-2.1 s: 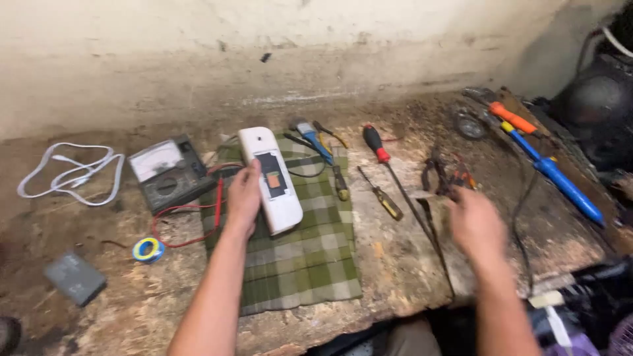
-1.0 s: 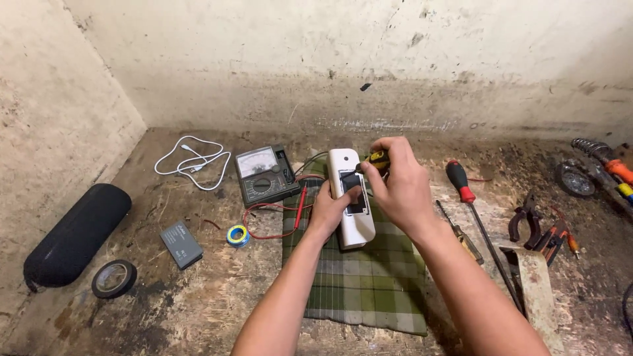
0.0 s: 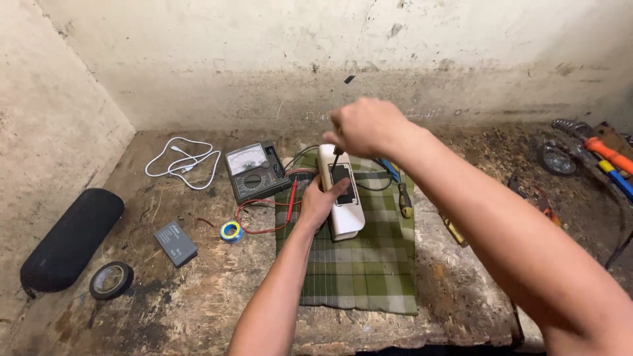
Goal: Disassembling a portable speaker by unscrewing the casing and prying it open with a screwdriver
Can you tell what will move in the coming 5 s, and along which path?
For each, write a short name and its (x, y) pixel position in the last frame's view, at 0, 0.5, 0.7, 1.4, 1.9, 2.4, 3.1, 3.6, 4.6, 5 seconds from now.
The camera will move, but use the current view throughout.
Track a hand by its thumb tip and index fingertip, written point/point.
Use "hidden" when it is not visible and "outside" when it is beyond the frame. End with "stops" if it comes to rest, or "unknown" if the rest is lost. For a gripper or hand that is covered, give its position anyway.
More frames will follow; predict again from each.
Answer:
yellow and black handled screwdriver: (338, 150) (336, 159) (337, 164) (389, 156) (395, 128) (397, 129) (370, 122) (381, 129) (404, 165) (406, 189)
left hand: (360, 177)/(330, 175) (357, 183)/(339, 179) (355, 182)/(336, 178) (348, 186)/(330, 177) (351, 180)/(330, 175) (352, 181)/(328, 175) (349, 185)/(330, 177) (350, 184)/(331, 176) (306, 165)/(319, 165) (313, 172)/(314, 167)
right hand: (326, 143)/(342, 139) (330, 136)/(337, 135) (334, 140)/(337, 147) (332, 166)/(338, 166) (347, 152)/(351, 158) (349, 153)/(353, 159) (334, 156)/(338, 159) (337, 160)/(344, 168) (344, 179)/(343, 177) (353, 183)/(356, 178)

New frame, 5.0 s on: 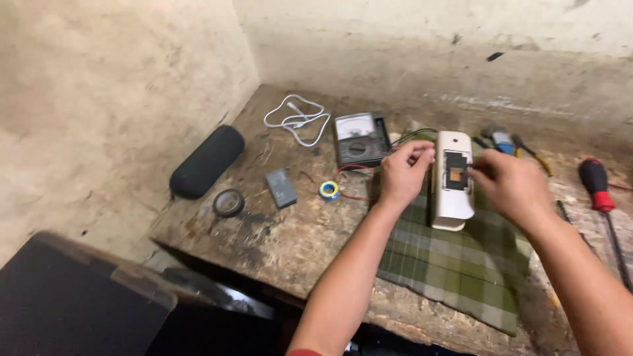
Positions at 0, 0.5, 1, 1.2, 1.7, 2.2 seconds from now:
yellow and black handled screwdriver: (533, 198) (527, 232) (546, 249) stops
left hand: (430, 151)/(431, 147) (274, 143)/(282, 136) (254, 144)/(256, 145) (253, 146)/(256, 146) (334, 132)/(334, 120) (435, 149)/(430, 142)
right hand: (472, 174)/(475, 168) (520, 234)/(531, 218) outside outside/(489, 355) (480, 316)/(480, 307) (508, 318)/(509, 307)

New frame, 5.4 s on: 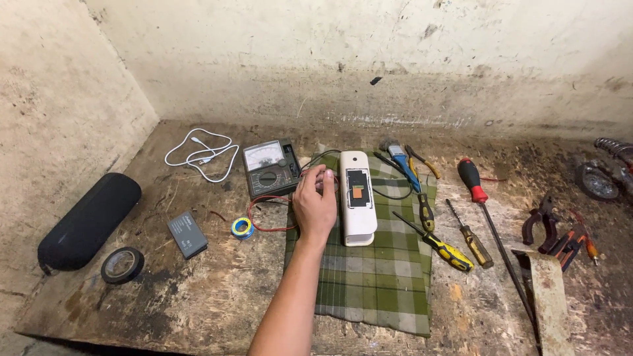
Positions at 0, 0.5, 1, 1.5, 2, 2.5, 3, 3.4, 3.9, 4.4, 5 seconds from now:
white portable speaker: (357, 197) (357, 197) (357, 196) (336, 175) (341, 178) (341, 176) (342, 177) (345, 177) (346, 178) (346, 178) (349, 183)
yellow and black handled screwdriver: (440, 247) (440, 247) (440, 247) (444, 215) (389, 135) (383, 137) (384, 137) (370, 145) (359, 158) (390, 120) (383, 137)
left hand: (329, 174)/(325, 169) (334, 175)/(330, 172) (379, 200)/(338, 184) (359, 174)/(320, 164) (366, 177)/(324, 159) (365, 174)/(323, 159) (363, 176)/(322, 161) (366, 178)/(325, 161) (364, 178)/(323, 158) (364, 178)/(323, 158) (359, 179)/(331, 159)

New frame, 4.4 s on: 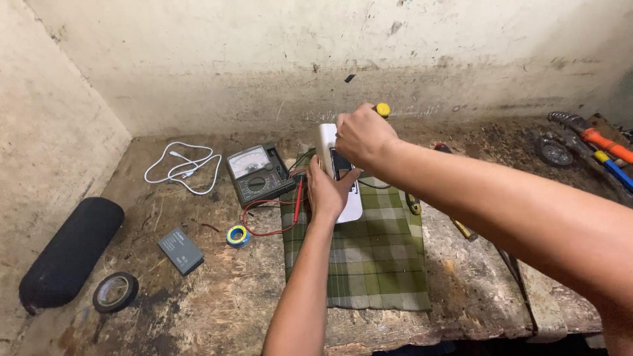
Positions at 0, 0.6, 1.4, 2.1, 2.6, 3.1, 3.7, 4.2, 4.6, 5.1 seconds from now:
white portable speaker: (341, 173) (343, 178) (345, 186) (346, 183) (347, 187) (344, 189) (343, 188) (343, 188) (343, 188) (344, 182)
yellow and black handled screwdriver: (377, 113) (373, 129) (370, 126) (384, 128) (403, 121) (415, 142) (384, 197) (380, 195) (397, 188) (370, 145)
left hand: (359, 171)/(315, 157) (354, 172)/(322, 157) (357, 178)/(327, 169) (357, 183)/(327, 166) (358, 179)/(334, 182) (349, 169)/(348, 164) (219, 176)/(210, 180) (144, 224)/(142, 221) (245, 179)/(226, 193) (365, 202)/(326, 175)
right hand: (355, 143)/(360, 144) (342, 154)/(349, 155) (345, 159)/(350, 160) (343, 159)/(348, 161) (364, 154)/(366, 158) (361, 164)/(362, 161) (384, 193)/(388, 183) (381, 195)/(379, 179) (391, 193)/(395, 175) (367, 151)/(367, 118)

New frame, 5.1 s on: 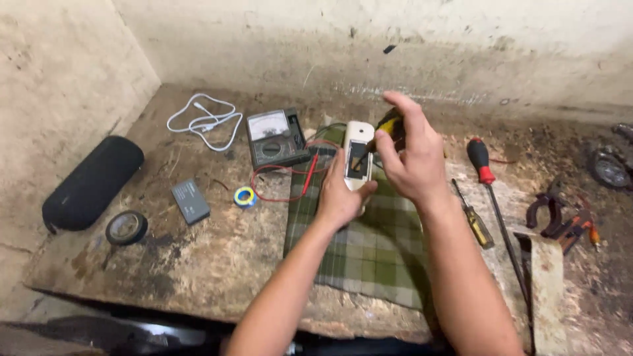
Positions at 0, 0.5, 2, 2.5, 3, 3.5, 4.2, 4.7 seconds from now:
white portable speaker: (358, 165) (355, 167) (350, 201) (349, 203) (350, 203) (353, 193) (352, 177) (352, 177)
yellow and black handled screwdriver: (384, 131) (371, 134) (365, 128) (351, 129) (357, 127) (383, 117) (407, 127) (382, 161)
left hand: (375, 190)/(340, 155) (375, 192)/(353, 159) (342, 174)/(345, 179) (347, 175)/(350, 173) (338, 178)/(341, 173) (347, 179)/(346, 172) (343, 177)/(343, 174) (246, 154)/(236, 155)
right hand: (382, 137)/(387, 100) (368, 137)/(367, 104) (326, 156)/(345, 149) (323, 159)/(339, 153) (335, 162)/(353, 167) (345, 161)/(353, 165) (367, 157)/(371, 160) (387, 171)/(387, 166)

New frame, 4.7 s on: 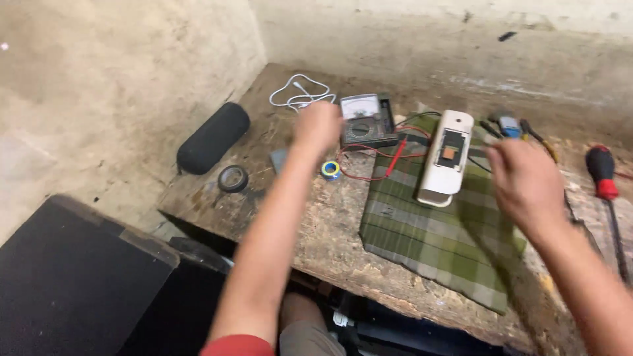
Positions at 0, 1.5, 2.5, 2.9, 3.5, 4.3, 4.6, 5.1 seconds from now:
white portable speaker: (446, 157) (449, 158) (451, 158) (447, 165) (445, 176) (444, 168) (443, 158) (446, 158)
yellow and black handled screwdriver: (487, 145) (497, 118) (481, 143) (508, 110) (501, 112) (508, 114) (535, 117) (499, 176)
left hand: (342, 124)/(332, 124) (442, 169)/(467, 154) (449, 168)/(452, 141) (442, 173)/(447, 142) (442, 171)/(448, 141) (449, 169)/(446, 156) (454, 164)/(455, 154) (264, 138)/(264, 138)
right hand: (491, 156)/(491, 151) (485, 124)/(495, 104) (497, 126)/(505, 133) (467, 138)/(472, 142) (452, 145)/(456, 151) (459, 145)/(463, 153) (473, 142)/(468, 152) (496, 185)/(508, 185)

